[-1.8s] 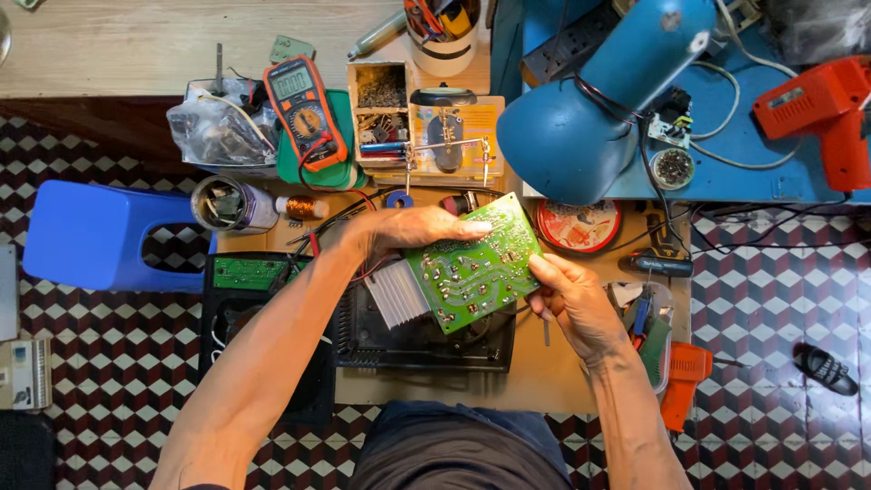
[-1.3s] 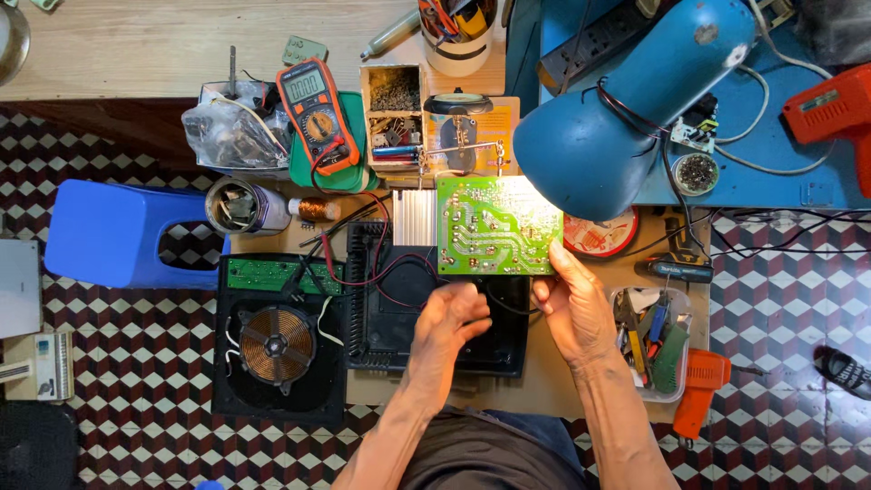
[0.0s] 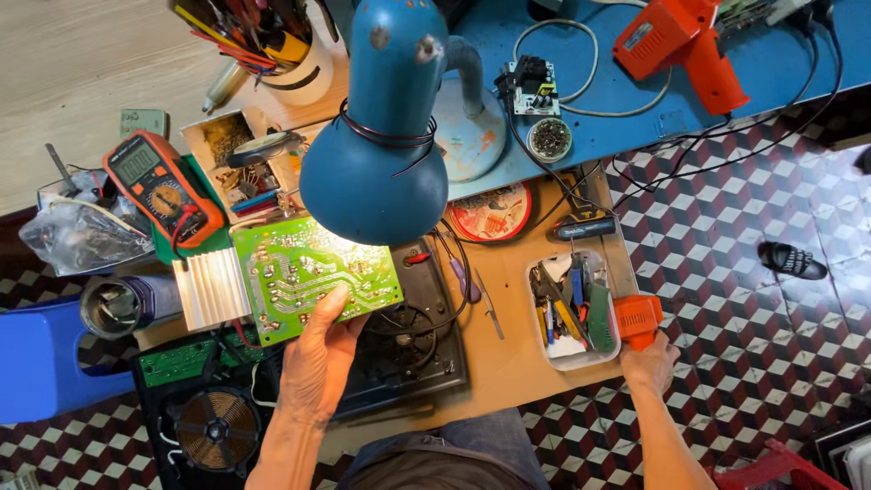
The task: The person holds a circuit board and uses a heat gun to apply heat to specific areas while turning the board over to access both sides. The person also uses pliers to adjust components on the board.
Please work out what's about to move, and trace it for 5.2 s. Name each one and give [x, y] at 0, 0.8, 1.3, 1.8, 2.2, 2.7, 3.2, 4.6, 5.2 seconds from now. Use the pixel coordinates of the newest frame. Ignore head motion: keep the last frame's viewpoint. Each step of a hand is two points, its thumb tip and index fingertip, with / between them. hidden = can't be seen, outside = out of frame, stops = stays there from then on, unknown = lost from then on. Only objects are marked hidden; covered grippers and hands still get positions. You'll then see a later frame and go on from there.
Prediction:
green circuit board with aluminum heatsink: [302, 278] [320, 283] [329, 265] [337, 258] [343, 253] [342, 254] [344, 254] [325, 263] [321, 265]
orange soldering gun with vent slots: [638, 320] [627, 317] [574, 326] [569, 326] [568, 323] [559, 328] [570, 324] [619, 196] [604, 299]
left hand: [337, 296]/[331, 263] [350, 309]/[353, 279] [357, 295]/[352, 267] [363, 285]/[357, 252] [369, 283]/[368, 254] [373, 286]/[366, 255] [373, 287]/[367, 256] [359, 292]/[351, 259] [353, 293]/[349, 265]
right hand: [623, 345]/[656, 330] [561, 326]/[569, 306] [513, 341]/[514, 322] [501, 348]/[503, 326] [501, 336]/[504, 312] [517, 336]/[515, 321] [537, 330]/[525, 322] [568, 210]/[574, 210] [537, 315]/[543, 301]

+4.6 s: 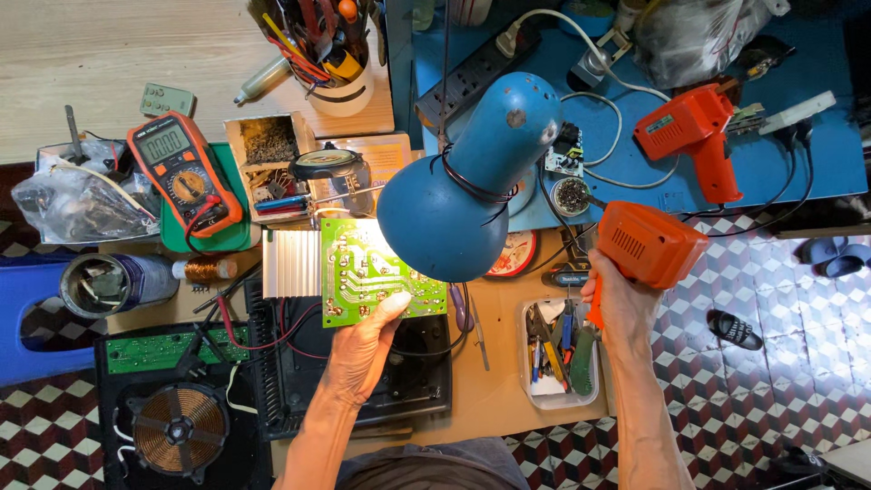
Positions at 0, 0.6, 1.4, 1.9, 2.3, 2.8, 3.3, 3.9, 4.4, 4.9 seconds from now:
green circuit board with aluminum heatsink: [367, 269] [368, 272] [365, 268] [338, 269] [345, 270] stops
orange soldering gun with vent slots: [644, 246] [624, 339] [573, 357] [626, 326] [644, 273] [643, 276] [634, 275] [634, 278] [629, 278] [638, 262]
left hand: [400, 303]/[391, 269] [398, 303]/[393, 275] [390, 305]/[390, 279] [372, 303]/[367, 273] [378, 303]/[373, 275] stops
right hand: [596, 252]/[601, 253] [567, 346]/[574, 333] [515, 370]/[517, 361] [564, 324]/[567, 318] [598, 264]/[599, 262] [593, 269]/[595, 268] [584, 273]/[593, 266] [583, 275]/[594, 268] [579, 277]/[602, 263] [590, 264]/[620, 248]

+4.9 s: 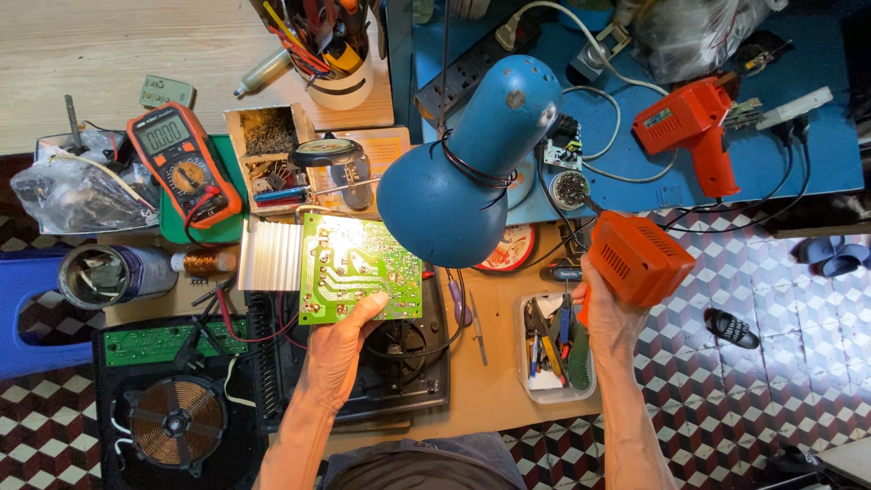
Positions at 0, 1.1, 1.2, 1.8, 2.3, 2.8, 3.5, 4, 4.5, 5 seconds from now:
orange soldering gun with vent slots: [636, 260] [559, 360] [556, 358] [534, 347] [534, 345] [527, 342] stops
right hand: [588, 262]/[618, 246] [509, 360]/[516, 355] [503, 361]/[509, 355] [482, 371]/[481, 370] [481, 370]/[479, 374] [475, 365]/[476, 371] stops

